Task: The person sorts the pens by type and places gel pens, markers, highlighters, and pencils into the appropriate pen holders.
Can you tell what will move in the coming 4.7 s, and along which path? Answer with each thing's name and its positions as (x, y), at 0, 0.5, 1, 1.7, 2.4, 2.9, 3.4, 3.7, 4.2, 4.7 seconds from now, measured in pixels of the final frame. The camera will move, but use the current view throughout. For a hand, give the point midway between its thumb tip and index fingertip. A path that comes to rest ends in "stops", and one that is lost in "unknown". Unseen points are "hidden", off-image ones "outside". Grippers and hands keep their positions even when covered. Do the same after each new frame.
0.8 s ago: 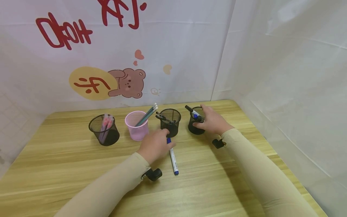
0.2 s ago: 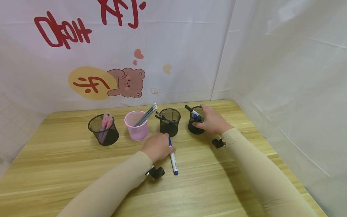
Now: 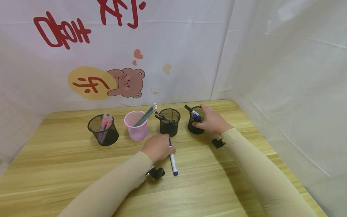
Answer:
white marker with blue cap: (172, 157) (171, 160) (170, 161) (170, 159) (174, 155) (177, 147) (179, 137) (178, 128) (176, 115) (178, 106)
left hand: (171, 147) (171, 149) (170, 148) (171, 143) (175, 137) (177, 131) (175, 124) (172, 118) (166, 108) (167, 101)

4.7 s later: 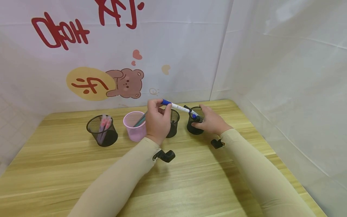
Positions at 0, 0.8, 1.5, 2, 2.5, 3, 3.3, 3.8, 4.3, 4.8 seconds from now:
white marker with blue cap: (177, 107) (181, 108) (183, 110) (184, 111) (185, 112) (192, 114) (192, 114) (192, 114) (194, 116) (194, 117)
left hand: (166, 102) (171, 104) (173, 106) (174, 107) (175, 108) (180, 110) (182, 112) (185, 113) (190, 117) (191, 118)

